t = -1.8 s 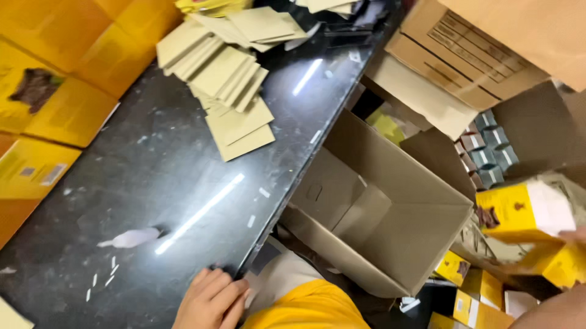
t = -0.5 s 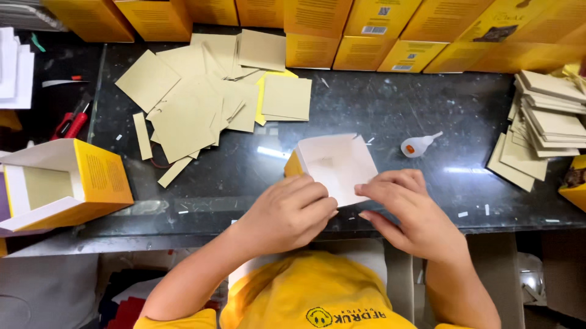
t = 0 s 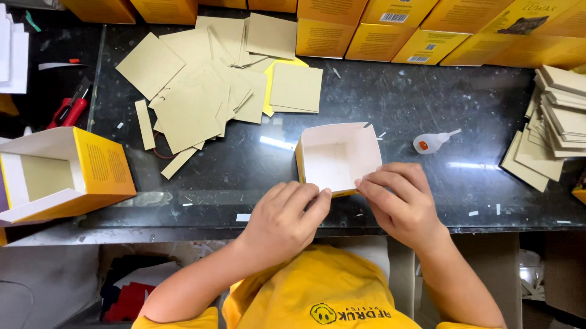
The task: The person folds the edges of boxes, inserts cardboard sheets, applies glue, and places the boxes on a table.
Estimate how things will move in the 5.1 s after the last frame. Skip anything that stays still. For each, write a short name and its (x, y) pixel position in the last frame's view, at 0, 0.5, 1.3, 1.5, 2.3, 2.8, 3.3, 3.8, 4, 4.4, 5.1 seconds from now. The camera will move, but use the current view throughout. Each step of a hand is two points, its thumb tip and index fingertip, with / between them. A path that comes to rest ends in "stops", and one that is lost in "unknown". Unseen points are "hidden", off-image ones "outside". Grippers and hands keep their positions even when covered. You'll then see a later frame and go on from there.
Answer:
left hand: (318, 201)/(331, 193) (319, 194)/(327, 188) (326, 199)/(316, 196) (320, 196)/(317, 198) (322, 197)/(320, 193) (324, 199)/(318, 199) (320, 192)/(322, 191) (317, 201)/(316, 211) (314, 201)/(314, 211) (312, 208)/(318, 208) (310, 204)/(319, 208)
right hand: (364, 185)/(360, 186) (362, 186)/(355, 185) (356, 196)/(360, 194) (355, 198)/(352, 185) (350, 195)/(353, 181) (339, 188)/(344, 192) (341, 195)/(341, 179) (343, 204)/(341, 177) (344, 203)/(352, 195) (363, 194)/(353, 201) (366, 193)/(360, 204)

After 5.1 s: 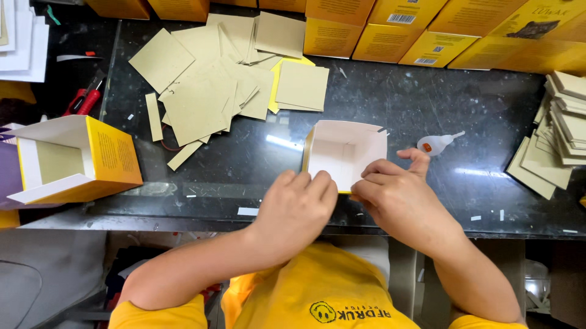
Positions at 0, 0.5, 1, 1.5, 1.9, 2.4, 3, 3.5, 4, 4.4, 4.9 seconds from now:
open yellow box with white interior: (344, 157) (332, 159) (334, 156) (334, 176) (320, 162) (298, 151) (298, 148) (299, 150) (300, 148) (308, 145) (318, 147)
beige cardboard sheet: (301, 86) (301, 86) (301, 86) (298, 84) (308, 95) (324, 78) (324, 78) (320, 81) (330, 99) (368, 185) (328, 185)
left hand: (311, 199)/(319, 204) (326, 196)/(329, 203) (332, 192)/(330, 198) (304, 228)/(286, 131) (315, 216)/(300, 150) (286, 209)/(318, 137) (282, 193)/(315, 129) (287, 195)/(312, 132) (287, 194)/(315, 131) (288, 190)/(323, 127) (289, 192)/(337, 131)
right hand: (367, 191)/(360, 201) (361, 195)/(365, 207) (360, 196)/(359, 200) (303, 113)/(305, 67) (322, 119)/(319, 97) (341, 120)/(346, 104) (343, 179)/(339, 173) (321, 119)/(324, 80) (337, 129)/(348, 100) (375, 211)/(381, 180) (353, 191)/(347, 184)

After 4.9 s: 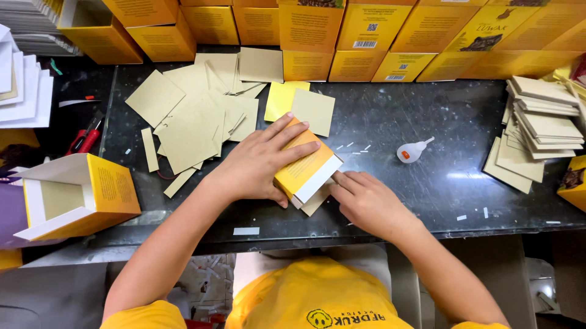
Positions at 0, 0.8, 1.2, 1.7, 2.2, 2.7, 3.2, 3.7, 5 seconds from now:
open yellow box with white interior: (303, 163) (315, 162) (314, 160) (312, 158) (307, 167) (311, 181) (301, 164) (311, 163) (313, 161)
beige cardboard sheet: (316, 197) hidden hidden hidden (549, 137) (481, 147) stops
beige cardboard sheet: (313, 111) (313, 111) (313, 111) (313, 111) (313, 111) (316, 117) (378, 196) (329, 199) hidden
left hand: (280, 207)/(318, 146) (298, 207)/(329, 145) (299, 205)/(329, 143) (302, 201)/(326, 139) (297, 211)/(320, 147) (293, 219)/(318, 160) (287, 201)/(308, 145) (291, 182)/(326, 145) (298, 183)/(322, 144)
right hand: (341, 202)/(334, 195) (317, 219)/(324, 195) (312, 228)/(324, 196) (311, 227)/(324, 194) (510, 193)/(562, 158) (315, 134)/(322, 85) (414, 211)/(409, 195) (356, 190)/(350, 193) (310, 224)/(321, 201)

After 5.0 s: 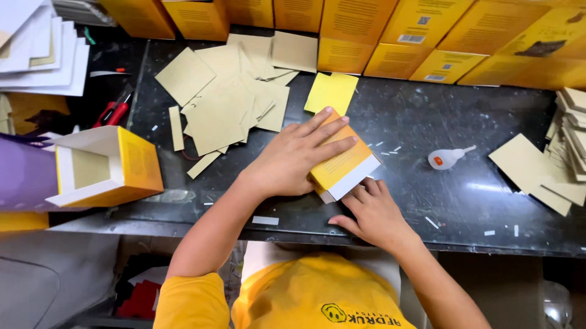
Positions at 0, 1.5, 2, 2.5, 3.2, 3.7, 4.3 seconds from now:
beige cardboard sheet: (214, 119) (377, 243) (354, 198) (331, 205) hidden hidden hidden
left hand: (322, 178)/(353, 141) (379, 256)/(331, 204) (347, 151)/(347, 121) (349, 152)/(350, 124) (322, 207)/(353, 139) (313, 184)/(356, 134) (321, 180)/(357, 134)
right hand: (328, 221)/(342, 199) (412, 266)/(400, 235) (371, 209)/(352, 198) (354, 207)/(348, 200) (333, 219)/(342, 198) (326, 221)/(339, 189) (457, 176)/(478, 168)

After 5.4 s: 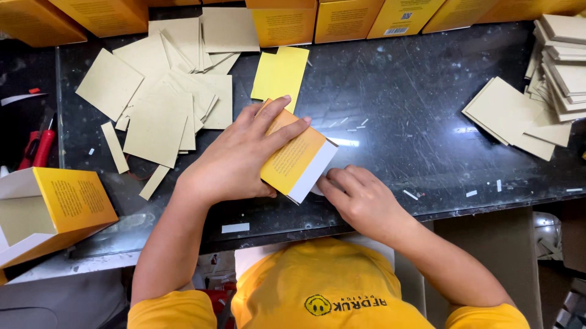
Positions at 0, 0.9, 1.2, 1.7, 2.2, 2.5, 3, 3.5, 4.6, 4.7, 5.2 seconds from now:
small white glue bottle: (319, 187) (318, 186) (339, 158) (326, 178) (331, 170) (344, 174) (337, 172) (324, 188) (397, 161) (412, 146) (405, 131)
right hand: (330, 184)/(319, 178) (332, 189)/(325, 179) (350, 164)/(344, 157) (339, 178)/(335, 169) (345, 184)/(333, 172) (345, 180)/(347, 168) (331, 174)/(333, 163) (322, 192)/(323, 181) (389, 172)/(394, 162) (397, 156)/(406, 145) (387, 139)/(403, 123)

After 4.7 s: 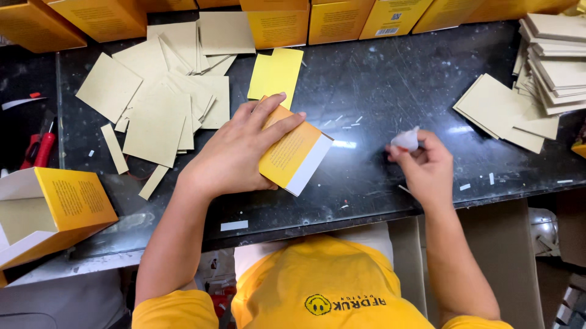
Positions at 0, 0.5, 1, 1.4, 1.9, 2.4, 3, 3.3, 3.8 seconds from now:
small white glue bottle: (406, 141) (398, 127) stops
left hand: (281, 185)/(303, 118) (275, 188)/(301, 120) (279, 185)/(301, 118) (279, 180)/(301, 120) (277, 176)/(303, 118) (278, 175)/(303, 119) (277, 173)/(302, 116) (280, 176)/(303, 114) (304, 186)/(268, 111)
right hand: (392, 152)/(400, 140) (381, 135)/(397, 119) (306, 213)/(307, 180) (303, 221)/(306, 181) (300, 220)/(305, 184) (297, 214)/(306, 182) (298, 227)/(305, 175) (303, 237)/(296, 185) (332, 196)/(323, 174)

